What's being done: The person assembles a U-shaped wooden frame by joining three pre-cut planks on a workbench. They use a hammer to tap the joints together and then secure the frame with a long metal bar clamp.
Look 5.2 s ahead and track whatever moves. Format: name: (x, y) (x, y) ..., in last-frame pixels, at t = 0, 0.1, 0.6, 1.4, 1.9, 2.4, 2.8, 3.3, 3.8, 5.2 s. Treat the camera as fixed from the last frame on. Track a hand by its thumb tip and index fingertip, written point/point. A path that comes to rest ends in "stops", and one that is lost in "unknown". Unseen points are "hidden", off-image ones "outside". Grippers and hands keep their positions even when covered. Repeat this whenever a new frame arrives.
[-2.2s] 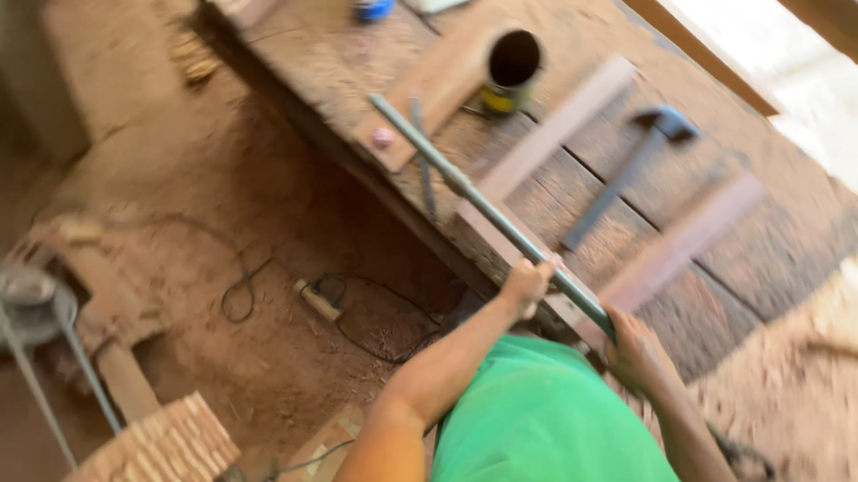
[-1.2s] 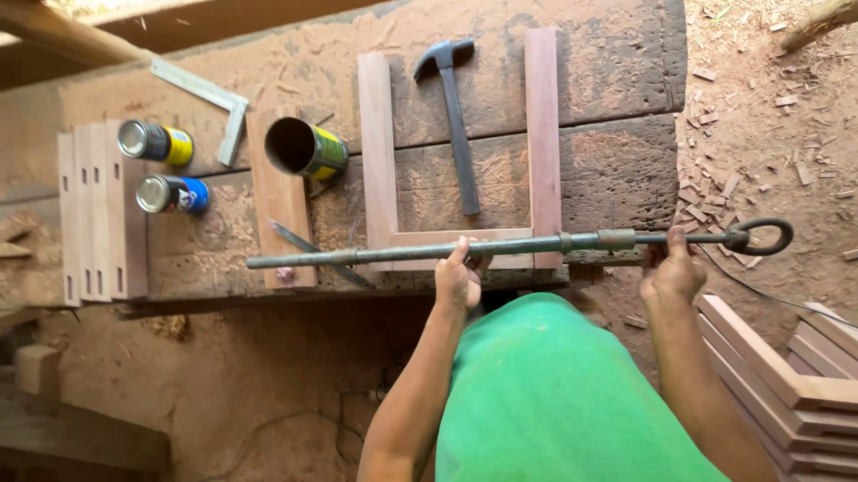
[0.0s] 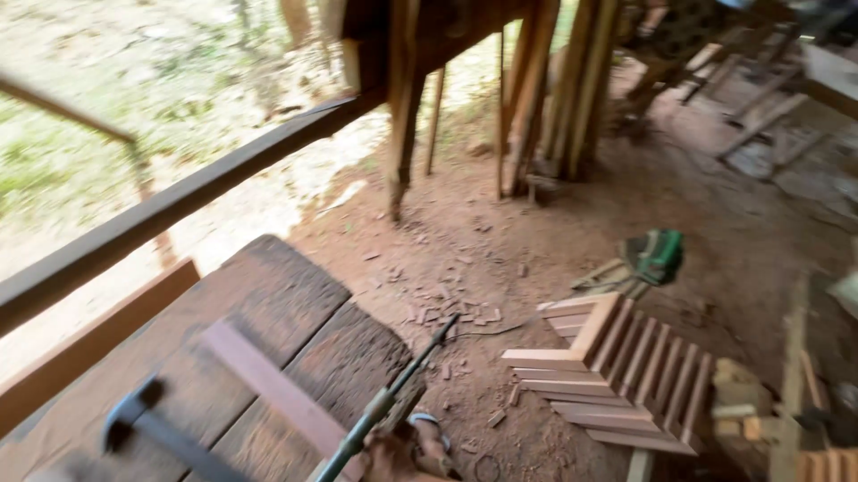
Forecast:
long metal bar clamp: (359, 431) (356, 438) (340, 474) outside outside outside outside outside outside outside

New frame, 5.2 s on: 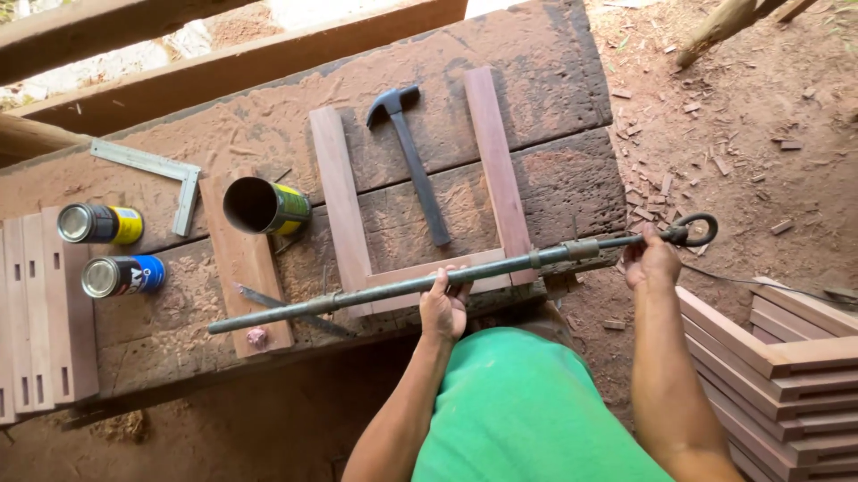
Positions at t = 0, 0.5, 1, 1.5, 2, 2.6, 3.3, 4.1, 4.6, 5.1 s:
long metal bar clamp: (466, 276) (467, 275) (452, 279) (477, 277) (464, 282) (461, 293) (478, 289) (478, 284) (492, 284) (494, 282)
left hand: (441, 266)/(438, 272) (442, 266)/(440, 273) (440, 267)/(438, 272) (427, 276)/(430, 279) (423, 278)/(435, 291) (427, 282)/(422, 294) (425, 289)/(431, 293) stops
right hand: (654, 225)/(664, 234) (517, 278)/(520, 243) (578, 260)/(586, 260) (620, 235)/(616, 238) (616, 241)/(614, 234) (618, 251)/(616, 249) (616, 244)/(616, 245) (620, 240)/(615, 237) (627, 242)/(624, 240) (628, 243)/(621, 238)

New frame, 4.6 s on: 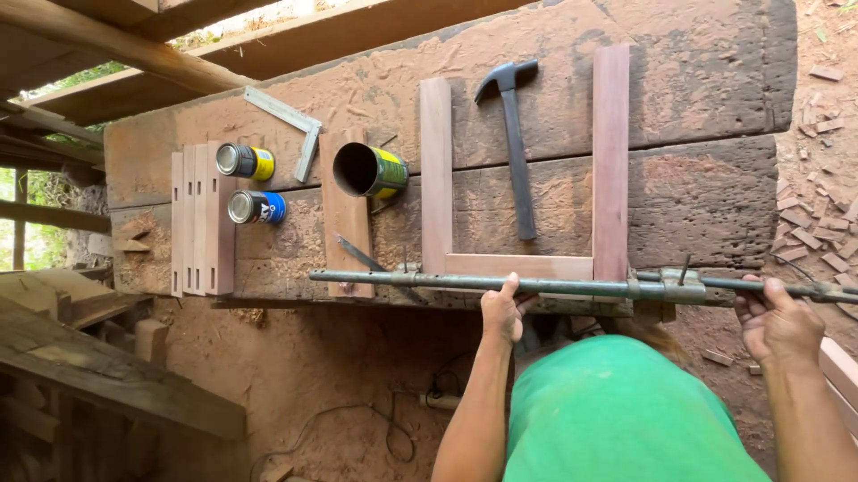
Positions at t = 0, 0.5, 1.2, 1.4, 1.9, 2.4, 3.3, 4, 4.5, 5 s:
long metal bar clamp: (579, 288) (582, 286) (567, 283) (569, 281) (559, 283) (564, 283) (560, 286) (544, 283) (555, 287) (559, 294)
right hand: (774, 282)/(770, 277) (774, 283)/(766, 274) (781, 280)/(777, 274) (785, 278)/(784, 275) (781, 276)/(773, 275) (772, 278)/(772, 281) (767, 286)/(765, 287) (769, 322)/(826, 279) (819, 290)/(829, 272) (830, 307)/(827, 265)

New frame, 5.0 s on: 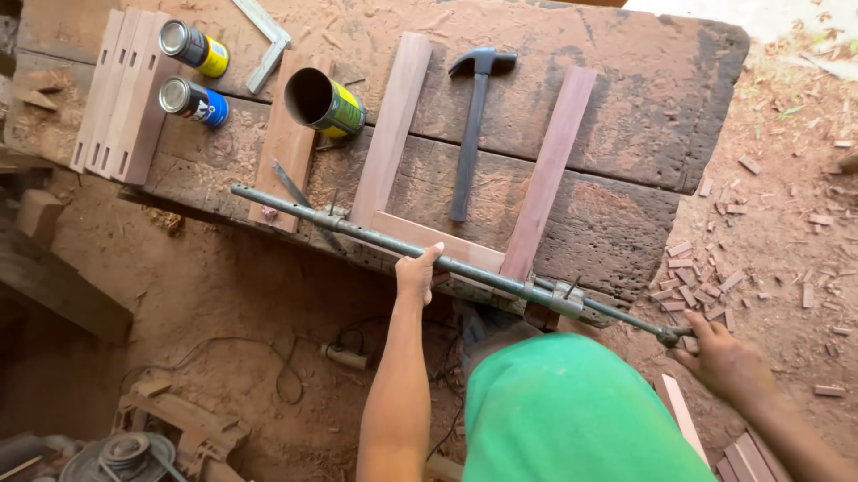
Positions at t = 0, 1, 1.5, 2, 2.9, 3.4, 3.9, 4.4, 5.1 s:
long metal bar clamp: (463, 269) (469, 269) (470, 266) (473, 267) (447, 254) (418, 233) (431, 238) (432, 239) (451, 248)
claw hammer: (472, 129) (472, 129) (472, 129) (472, 129) (472, 129) (503, 108) (522, 212) (453, 153) (465, 138)
left hand: (435, 246)/(432, 257) (441, 242)/(437, 254) (442, 240)/(441, 253) (442, 241)/(441, 250) (446, 249)/(439, 272) (334, 284)/(328, 276) (411, 251)/(429, 199) (416, 229)/(417, 210) (426, 250)/(428, 218)
right hand: (676, 345)/(688, 311) (659, 365)/(673, 371) (671, 334)/(692, 343) (660, 376)/(674, 330) (537, 201)/(540, 183) (491, 159)/(514, 137) (491, 241)/(505, 240) (437, 180)/(464, 151) (433, 135)/(479, 135)

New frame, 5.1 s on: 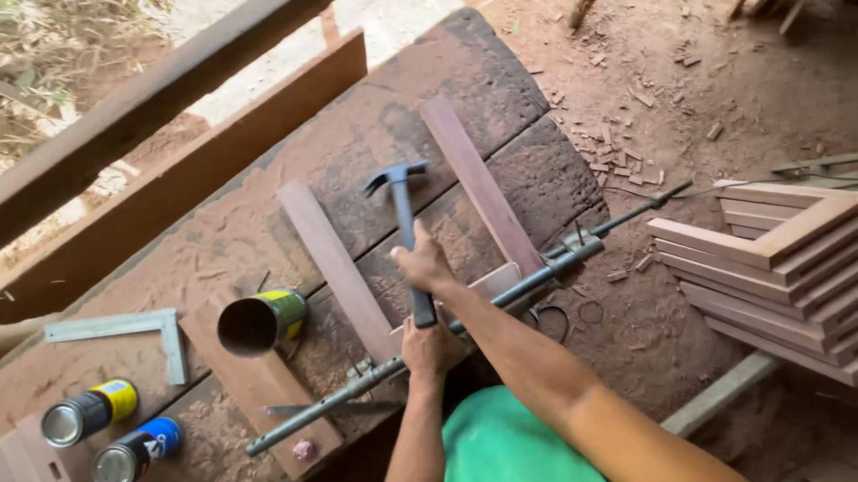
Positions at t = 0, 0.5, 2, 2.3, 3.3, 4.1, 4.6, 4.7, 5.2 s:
long metal bar clamp: (476, 316) (481, 306) (479, 305) (482, 311) (471, 316) (503, 317) (485, 323) stops
claw hammer: (408, 234) (546, 345) (625, 339) (663, 352) (371, 216) stops
left hand: (462, 339)/(437, 318) (459, 334)/(434, 305) (444, 346)/(429, 308) (446, 333)/(436, 310) (456, 328)/(444, 297) (447, 339)/(436, 305) (449, 336)/(440, 306) (449, 336)/(440, 306) (458, 344)/(447, 314)
right hand: (392, 252)/(414, 222) (597, 392)/(578, 360) (620, 327)/(611, 327) (656, 376)/(639, 340) (572, 254)/(574, 244) (648, 190)/(662, 189) (658, 201)/(656, 195) (673, 201)/(656, 200) (652, 213)/(639, 181)

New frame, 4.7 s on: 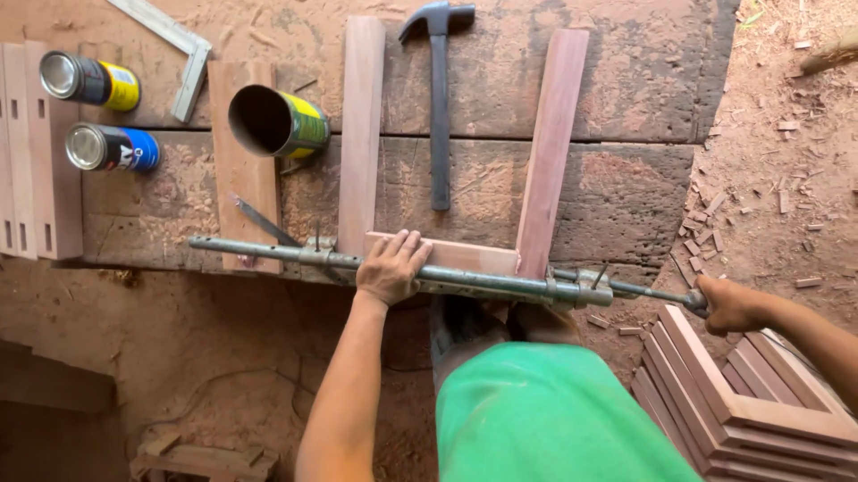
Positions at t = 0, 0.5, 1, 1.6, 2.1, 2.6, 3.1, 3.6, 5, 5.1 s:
long metal bar clamp: (456, 277) (460, 278) (461, 275) (470, 284) (450, 274) (450, 274) (450, 274) (450, 274) (460, 255) (463, 251)
metal try square: (174, 36) (174, 36) (174, 36) (174, 36) (174, 36) (164, 38) outside (262, 241) (376, 153) (371, 149)
left hand: (415, 270)/(426, 241) (416, 282)/(426, 254) (433, 286)/(434, 258) (419, 285)/(420, 261) (206, 140)/(199, 136) (208, 108)/(189, 96) (14, 81)/outside (287, 302)/(298, 273) (263, 219)/(253, 205) (263, 217)/(253, 204)
right hand: (710, 326)/(698, 311) (680, 319)/(703, 284) (701, 291)/(710, 289) (701, 316)/(715, 274) unknown

